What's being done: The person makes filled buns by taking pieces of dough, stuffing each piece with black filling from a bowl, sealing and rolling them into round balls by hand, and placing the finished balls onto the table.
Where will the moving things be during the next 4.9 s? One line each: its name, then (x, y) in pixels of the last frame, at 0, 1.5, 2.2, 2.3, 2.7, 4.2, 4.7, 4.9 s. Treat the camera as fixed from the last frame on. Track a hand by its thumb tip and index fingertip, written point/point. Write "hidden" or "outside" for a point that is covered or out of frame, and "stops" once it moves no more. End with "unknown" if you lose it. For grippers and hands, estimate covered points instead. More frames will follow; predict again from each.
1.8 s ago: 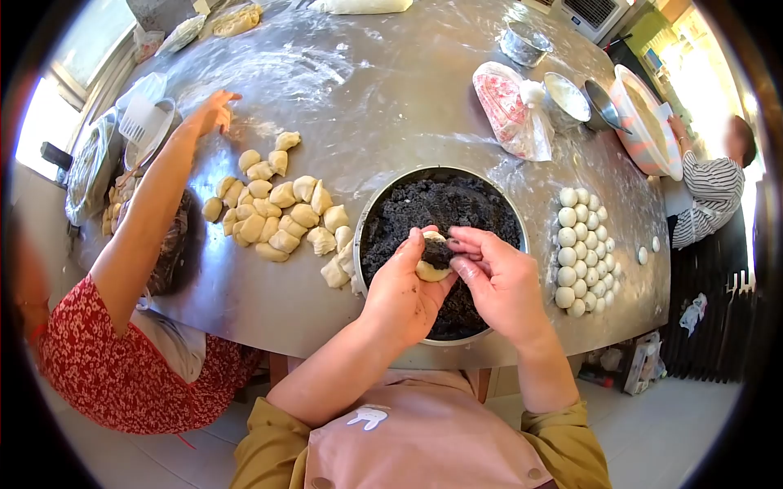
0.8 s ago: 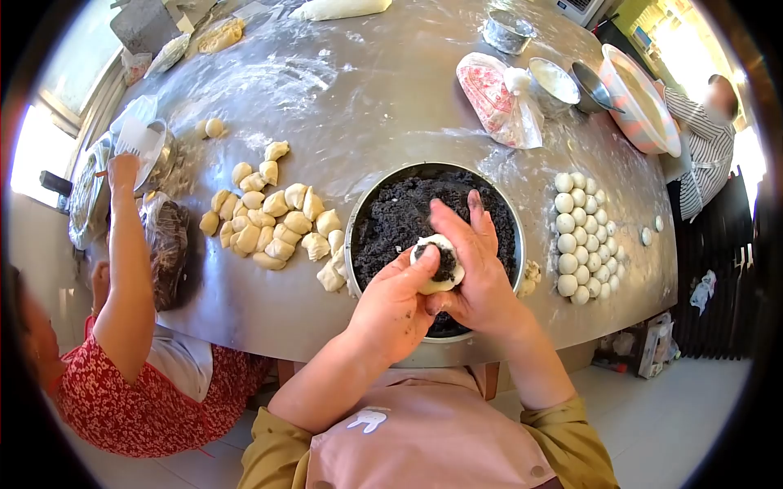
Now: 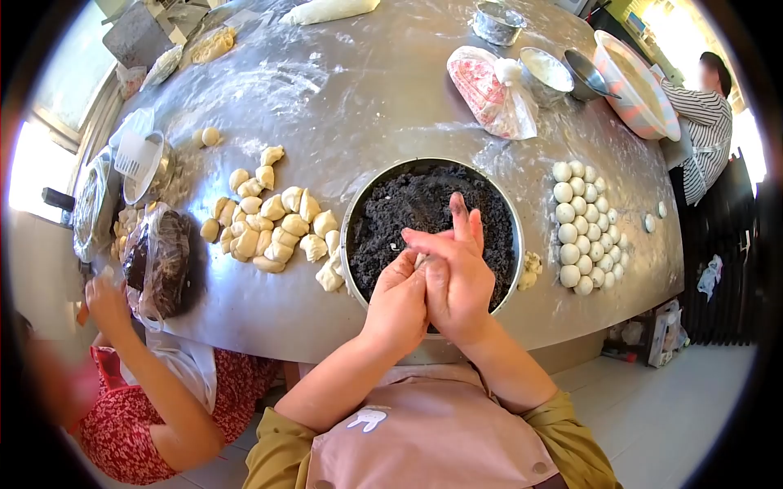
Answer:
dough bun with black filling: (422, 260) (387, 263) (397, 274) (405, 288) (399, 287) (634, 223) (624, 223) hidden
left hand: (432, 261)/(441, 235) (324, 208)/(372, 255) (383, 270)/(372, 182) (386, 262)/(416, 250) (363, 260)/(417, 260) (277, 269)/(302, 244) (282, 280)/(305, 264) (294, 287)/(290, 276)
right hand: (435, 254)/(424, 234) (405, 281)/(440, 204) (422, 260)/(391, 267) (416, 265)/(387, 264) (413, 276)/(389, 265) (641, 211)/(639, 224) (649, 198)/(648, 205) (632, 199)/(616, 189)

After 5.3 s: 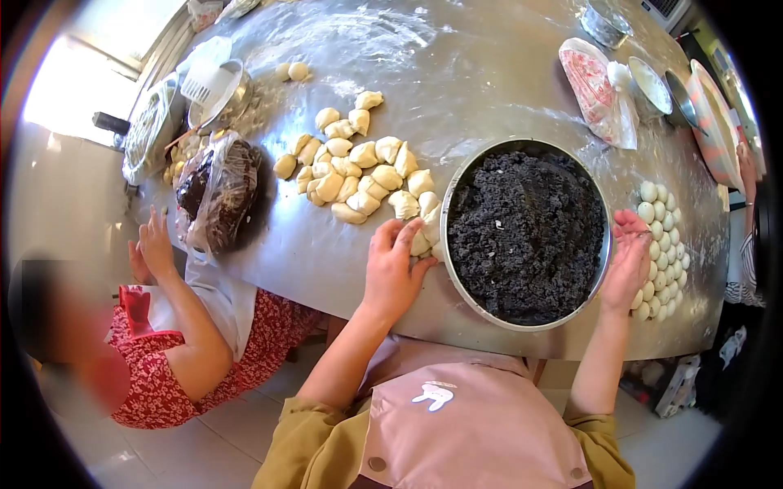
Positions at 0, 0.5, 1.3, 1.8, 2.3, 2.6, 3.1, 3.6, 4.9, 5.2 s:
pale dough piece: (420, 242) (349, 257) (356, 259) (351, 285) (525, 256) (530, 243) (532, 243) (515, 232) (542, 237) (563, 262)
lump of black filling: hidden hidden hidden (547, 189) (561, 231) (552, 243) (537, 235) (521, 227) hidden hidden
left hand: (428, 257)/(415, 225) (356, 265)/(338, 248) (371, 258)/(348, 230) (336, 269)/(342, 262) (514, 218)/(538, 227) (530, 220)/(547, 226) (529, 221)/(544, 220) (510, 207)/(528, 205) (548, 242)/(560, 222) (550, 246)/(569, 238)
right hand: (649, 233)/(625, 211) (639, 225)/(619, 207) (550, 186)/(550, 153) (542, 198)/(546, 184) (566, 234)/(557, 220) (543, 251)/(549, 225) (549, 249)/(550, 233) (567, 230)/(568, 213) (578, 226)/(570, 199) (635, 253)/(573, 179)

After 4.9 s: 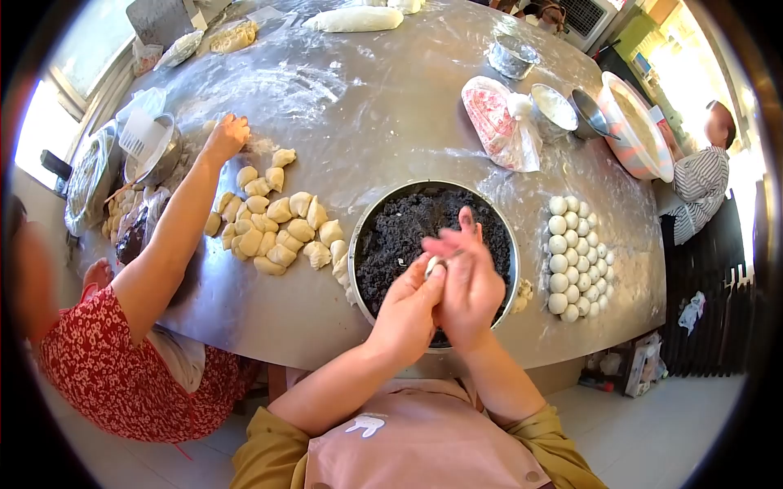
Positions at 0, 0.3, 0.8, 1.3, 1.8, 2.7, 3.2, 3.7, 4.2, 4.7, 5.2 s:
pale dough piece: (434, 267) (450, 285) (445, 285) (441, 285) (437, 286) (448, 292) (455, 296) (444, 295) (464, 287) (594, 239) hidden
left hand: (439, 270)/(451, 251) (433, 273)/(453, 263) (418, 312)/(417, 224) (458, 348)/(468, 268) (438, 300)/(443, 280) (448, 300)/(432, 345) (394, 253)/(444, 286) (423, 279)/(461, 263) (420, 259)/(476, 243) (458, 276)/(466, 271) (330, 297)/(345, 292)
right hand: (461, 252)/(453, 230) (510, 265)/(453, 212) (439, 264)/(439, 238) (435, 265)/(461, 204) (421, 289)/(437, 239) (516, 289)/(522, 277) (444, 324)/(466, 265) (459, 300)/(443, 267) (460, 293)/(451, 268) (604, 233)/(595, 230) (604, 219)/(608, 229)

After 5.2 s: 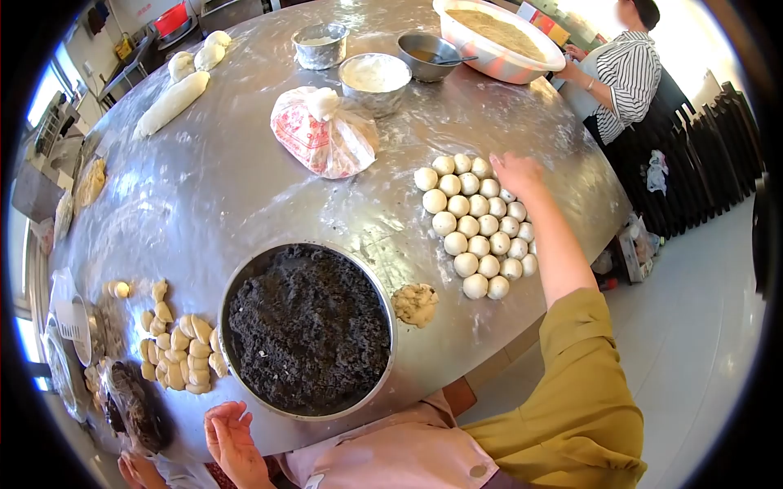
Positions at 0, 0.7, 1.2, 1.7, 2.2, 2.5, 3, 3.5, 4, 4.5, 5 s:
pale dough piece: (219, 363) (219, 363) (235, 417) (239, 418) (242, 419) (245, 440) (265, 388) (278, 378) (268, 364) (259, 364) (267, 375)
lump of black filling: hidden hidden hidden hidden (295, 298) (304, 314) (290, 338) (266, 369) (275, 355) (249, 366) (257, 379)
left hand: (212, 420)/(223, 409) (230, 399)/(207, 384) (239, 426)/(225, 415) (238, 408)/(225, 398) (252, 423)/(224, 407) (240, 440)/(235, 436) (239, 383)/(257, 370) (256, 354)/(266, 342) (244, 348)/(261, 334) (224, 353)/(244, 341) (269, 377)/(267, 352)
right hand: (493, 159)/(506, 163) (401, 248)/(382, 233) (360, 279)/(344, 277) (293, 294)/(282, 273) (292, 306)/(291, 283) (301, 324)/(298, 303) (281, 349)/(278, 329) (271, 375)/(251, 356) (275, 358)/(268, 339) (271, 373)/(253, 341) (246, 415)/(253, 365)

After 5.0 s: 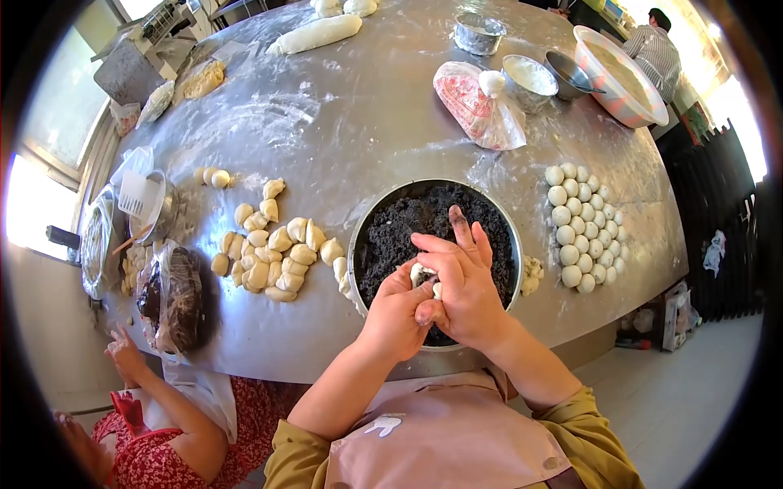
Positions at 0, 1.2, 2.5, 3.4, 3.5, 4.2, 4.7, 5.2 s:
pale dough piece: (426, 280) hidden hidden (417, 329) (415, 327) (397, 306) (404, 296) (492, 300)
left hand: (435, 280)/(437, 258) (450, 274)/(462, 253) (464, 314)/(465, 269) (375, 264)/(401, 319) (374, 256)/(398, 312) (379, 281)/(421, 278) (412, 286)/(435, 287) (480, 303)/(498, 255)
right hand: (407, 310)/(429, 262) (469, 260)/(459, 220) (448, 276)/(443, 227) (517, 283)/(523, 260) (531, 277)/(529, 259) (422, 291)/(399, 293) (422, 305)/(409, 267) (501, 285)/(478, 282)

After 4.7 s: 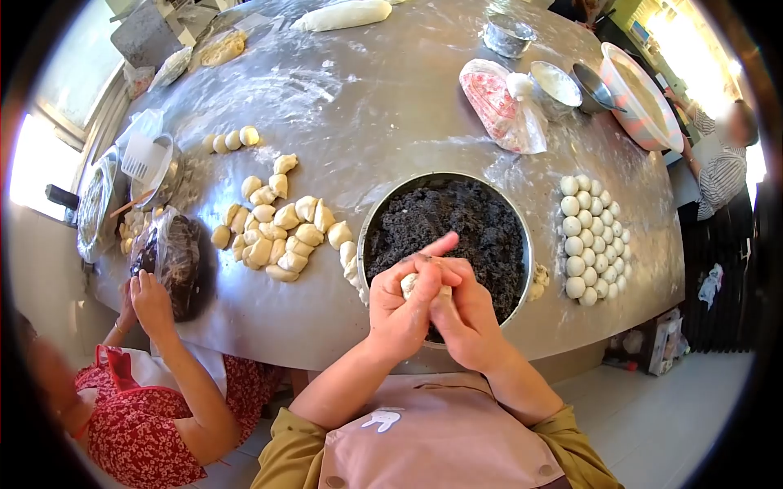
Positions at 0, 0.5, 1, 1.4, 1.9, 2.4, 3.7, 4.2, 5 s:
pale dough piece: (423, 289) (509, 301) (634, 288) hidden hidden hidden hidden hidden hidden
pale dough piece: (240, 247) (240, 247) (240, 247) (240, 247) (240, 247) (237, 260) hidden (305, 338) (447, 290)
lump of black filling: hidden hidden hidden hidden hidden hidden hidden (456, 267) (481, 261)
left hand: (433, 278)/(455, 282) (503, 303)/(519, 257) (417, 294)/(424, 264) (323, 298)/(334, 271) (260, 281)/(236, 262) (255, 263)/(238, 252) (324, 316)/(299, 286) (305, 335)/(299, 331) (431, 263)/(456, 262)
right hand: (445, 300)/(430, 258) (519, 288)/(494, 282) (643, 278)/(638, 291) (636, 286)/(639, 280) (547, 253)/(539, 235) (518, 252)/(512, 238) (480, 240)/(483, 212) (451, 279)/(455, 255) (470, 272)/(470, 255)

